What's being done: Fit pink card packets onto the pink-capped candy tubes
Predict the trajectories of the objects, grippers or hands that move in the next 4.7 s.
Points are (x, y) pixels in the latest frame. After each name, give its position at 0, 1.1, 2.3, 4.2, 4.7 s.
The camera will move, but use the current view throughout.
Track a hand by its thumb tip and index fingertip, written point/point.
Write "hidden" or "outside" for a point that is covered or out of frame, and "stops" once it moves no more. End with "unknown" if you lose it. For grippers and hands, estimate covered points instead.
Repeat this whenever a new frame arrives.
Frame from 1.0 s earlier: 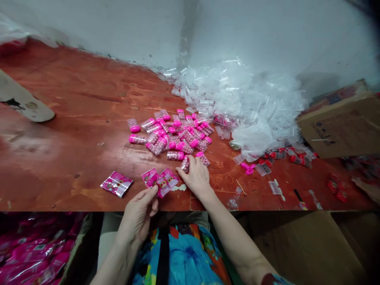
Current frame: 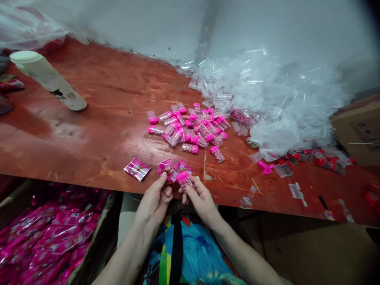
pink-capped candy tube: (185, 181) (183, 191) (179, 186) hidden hidden
pink card packet: (164, 166) (164, 166) (164, 166) (165, 167) (157, 190)
left hand: (170, 174)/(167, 179) (180, 180)/(180, 196) (174, 178)/(171, 173) (96, 206)/(94, 206) (160, 193)/(160, 205)
right hand: (186, 186)/(183, 176) (185, 191)/(181, 176) (181, 189)/(179, 177) (165, 180)/(166, 167) (159, 207)/(158, 192)

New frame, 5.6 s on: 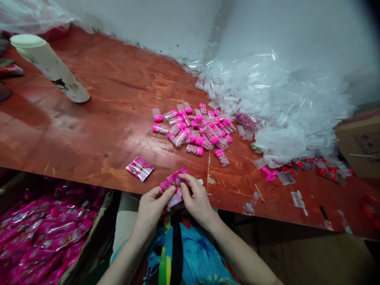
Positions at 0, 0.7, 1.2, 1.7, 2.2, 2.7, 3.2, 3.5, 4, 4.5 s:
pink card packet: (170, 190) (169, 188) (168, 188) (167, 187) (166, 185) stops
left hand: (176, 187)/(174, 194) (173, 185)/(173, 188) (171, 184)/(172, 191) (171, 183)/(174, 186) (169, 182)/(172, 184) (169, 183)/(172, 185) stops
right hand: (184, 185)/(178, 176) (183, 184)/(180, 180) (181, 186)/(177, 184) (178, 187)/(174, 184) (177, 186)/(173, 185) (176, 187)/(172, 186) stops

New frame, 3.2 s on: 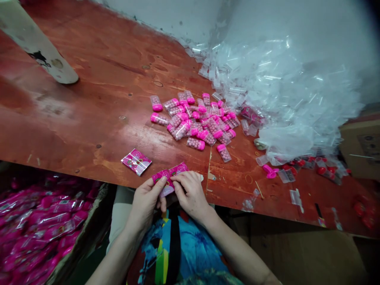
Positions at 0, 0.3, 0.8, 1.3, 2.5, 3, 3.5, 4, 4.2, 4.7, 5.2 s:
pink-capped candy tube: (196, 143) (196, 143) (196, 143) (196, 143) (196, 143) (196, 143) (196, 143) (196, 143) (192, 143) (228, 174) (224, 197)
pink card packet: (163, 181) (163, 182) (163, 181) (162, 182) (175, 180) (185, 178) (186, 181) (185, 181) (183, 181) (182, 179) (184, 183)
left hand: (167, 178)/(170, 181) (167, 178)/(170, 181) (167, 179)/(170, 183) (168, 179)/(170, 183) (181, 179)/(180, 185) (194, 179)/(191, 185) (193, 183)/(191, 183) (190, 178)/(185, 185) (187, 177)/(184, 182) (185, 177)/(184, 178) (188, 181)/(185, 183)
right hand: (175, 183)/(170, 182) (174, 183)/(170, 181) (173, 184)/(169, 181) (172, 184)/(168, 180) (183, 181)/(180, 174) (195, 182)/(189, 176) (195, 182)/(193, 172) (206, 154)/(201, 148) (199, 150)/(196, 141) (233, 180)/(232, 174) (228, 188)/(216, 184)

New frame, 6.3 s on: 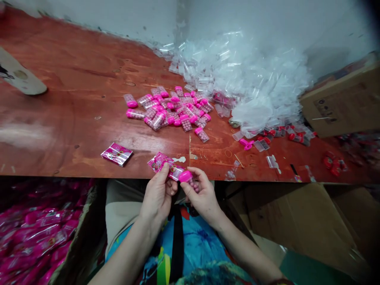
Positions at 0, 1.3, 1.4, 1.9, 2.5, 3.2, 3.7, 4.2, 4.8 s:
pink-capped candy tube: (190, 180) (189, 175) (186, 175) (196, 172) (188, 183) (183, 182) (182, 183) (182, 175) (178, 181)
left hand: (170, 163)/(173, 175) (189, 181)/(188, 189) (189, 183)/(186, 190) (175, 173)/(175, 186) (171, 172)/(171, 182) (178, 175)/(179, 186) (178, 176)/(181, 184) (180, 177)/(184, 189) (176, 173)/(182, 184)
right hand: (182, 183)/(187, 170) (189, 173)/(183, 173) (185, 175)/(182, 178) (196, 171)/(194, 164) (184, 187)/(186, 173) (181, 183)/(180, 174) (186, 188)/(180, 176) (188, 178)/(181, 167) (181, 189)/(180, 169)

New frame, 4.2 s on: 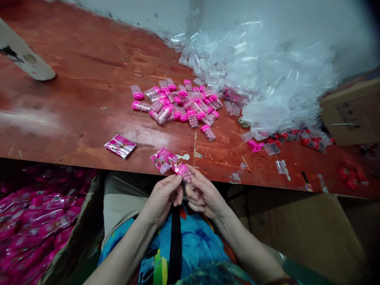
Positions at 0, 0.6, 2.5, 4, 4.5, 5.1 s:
pink-capped candy tube: (185, 173) (180, 179) hidden hidden hidden hidden
pink-capped candy tube: (208, 133) (208, 133) (208, 133) (208, 133) (205, 129) (205, 143)
pink card packet: hidden hidden (153, 167) (165, 166) (166, 152) (171, 143)
left hand: (182, 176)/(186, 188) (178, 171)/(184, 183) (123, 188)/(130, 191) (177, 170)/(176, 177) (170, 152)/(167, 160) (174, 140)/(171, 148)
right hand: (191, 177)/(184, 165) (183, 188)/(183, 167) (162, 178)/(155, 166) (177, 165)/(174, 158) (203, 138)/(200, 134) (201, 144)/(201, 137)

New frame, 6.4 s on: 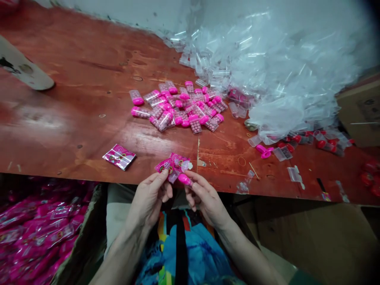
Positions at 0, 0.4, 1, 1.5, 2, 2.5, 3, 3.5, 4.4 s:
pink-capped candy tube: (188, 182) (192, 181) (187, 187) (186, 185) (183, 182) (182, 184) (180, 186) hidden hidden
pink card packet: (166, 168) (167, 170) (173, 170) (168, 171) (172, 169) (174, 174) (175, 180) hidden hidden
pink card packet: hidden hidden hidden hidden hidden hidden (173, 162) (174, 161) (161, 157)
left hand: (172, 170)/(171, 182) (173, 173)/(172, 185) (178, 176)/(181, 186) (186, 180)/(192, 189) (183, 178)/(191, 187) (181, 176)/(187, 185) (182, 183)/(183, 200) unknown
right hand: (193, 184)/(185, 172) (189, 189)/(191, 173) (184, 196)/(187, 177) (192, 186)/(190, 171) (192, 187)/(192, 173) (187, 190)/(186, 174) (185, 189)/(183, 176) (183, 162)/(184, 159) (186, 153)/(192, 146)

